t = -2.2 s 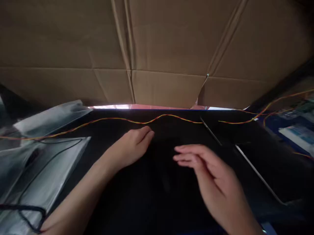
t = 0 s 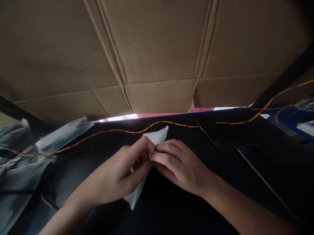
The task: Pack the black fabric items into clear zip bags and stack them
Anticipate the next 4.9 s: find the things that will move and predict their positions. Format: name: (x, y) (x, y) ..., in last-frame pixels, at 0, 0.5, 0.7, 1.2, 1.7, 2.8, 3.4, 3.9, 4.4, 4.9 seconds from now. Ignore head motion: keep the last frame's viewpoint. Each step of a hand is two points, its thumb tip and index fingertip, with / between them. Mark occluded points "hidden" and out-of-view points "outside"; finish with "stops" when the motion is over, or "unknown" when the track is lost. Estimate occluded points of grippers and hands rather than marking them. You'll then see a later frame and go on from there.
black fabric item: (164, 184) (164, 184) (164, 184) (164, 184) (164, 184) (164, 163) (166, 163) (167, 167) (161, 170) (150, 184)
clear zip bag: (145, 163) (142, 159) (136, 172) (141, 166) (131, 161) (134, 171) (138, 173) (137, 175) (135, 176) (139, 184)
left hand: (150, 163)/(151, 162) (152, 163)/(148, 158) (151, 161)/(156, 144) (148, 152)/(154, 135) (130, 146)/(140, 136) (151, 162)/(164, 144) (154, 163)/(161, 142) (152, 160)/(157, 140) (155, 157)/(157, 140) (146, 215)/(162, 148)
right hand: (158, 164)/(149, 159) (162, 155)/(159, 160) (159, 160)/(155, 160) (160, 157)/(160, 164) (166, 159)/(167, 143) (161, 167)/(161, 145) (162, 162)/(167, 134) (177, 192)/(154, 174) (159, 198)/(146, 186) (155, 209)/(148, 198)

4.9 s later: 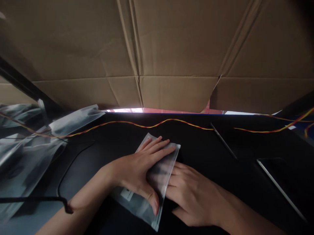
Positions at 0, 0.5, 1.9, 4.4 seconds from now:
clear zip bag: (147, 181) (158, 181) (155, 184) hidden
left hand: (155, 217)/(174, 147) (174, 232)/(183, 148) (162, 145)/(164, 144) unknown
right hand: (164, 211)/(156, 198) (159, 221)/(145, 192) (186, 144)/(179, 142) (181, 158)/(183, 168)

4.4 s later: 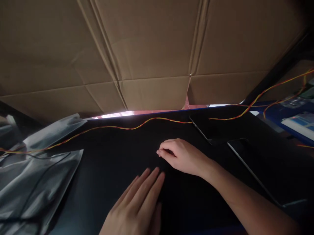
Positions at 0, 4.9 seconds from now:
black fabric item: (159, 175) (136, 189)
clear zip bag: (47, 186) (132, 193)
right hand: (160, 150)/(163, 159) (161, 153)/(158, 154)

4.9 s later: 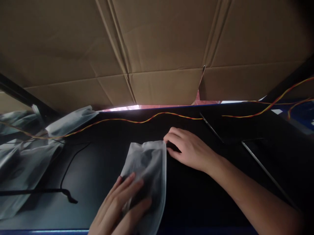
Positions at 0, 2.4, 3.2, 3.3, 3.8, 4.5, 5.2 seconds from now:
black fabric garment: hidden (170, 154) (155, 161) (155, 166) (156, 164) (159, 162) (168, 162)
right hand: (169, 147)/(167, 148) (166, 148)/(170, 139) (185, 148)/(177, 136) (195, 144)/(186, 138) (181, 147)/(189, 148) (205, 154)/(199, 162) (202, 186)/(202, 186)

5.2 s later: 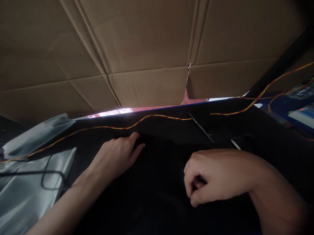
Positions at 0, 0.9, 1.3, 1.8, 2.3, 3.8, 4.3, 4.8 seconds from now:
left hand: (139, 143)/(135, 142) (149, 152)/(149, 151) (154, 183)/(159, 147) (161, 193)/(166, 160) (146, 166)/(145, 136) (147, 209)/(154, 146) (148, 212)/(154, 145) (156, 228)/(167, 156)
right hand: (194, 199)/(195, 199) (166, 162)/(157, 161) (167, 131)/(174, 120) (164, 161)/(157, 143) (157, 160)/(156, 135) (195, 151)/(190, 139) (173, 163)/(169, 143) (203, 178)/(217, 150)

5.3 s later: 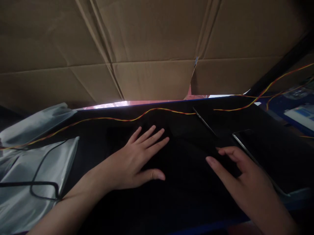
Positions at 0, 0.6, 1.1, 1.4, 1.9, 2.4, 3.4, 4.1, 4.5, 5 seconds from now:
black fabric garment: (164, 171) (162, 171) (153, 172) (153, 172) (160, 171) (156, 168) (157, 177) (156, 180) (160, 176) (159, 177)
right hand: (211, 156)/(215, 152) (213, 147)/(217, 151) (175, 171)/(167, 166) (179, 174)/(174, 162) (224, 157)/(222, 140) (168, 128)/(158, 122) (211, 153)/(215, 151) (212, 182)/(207, 163) (221, 183)/(210, 177) (208, 161)/(206, 158)

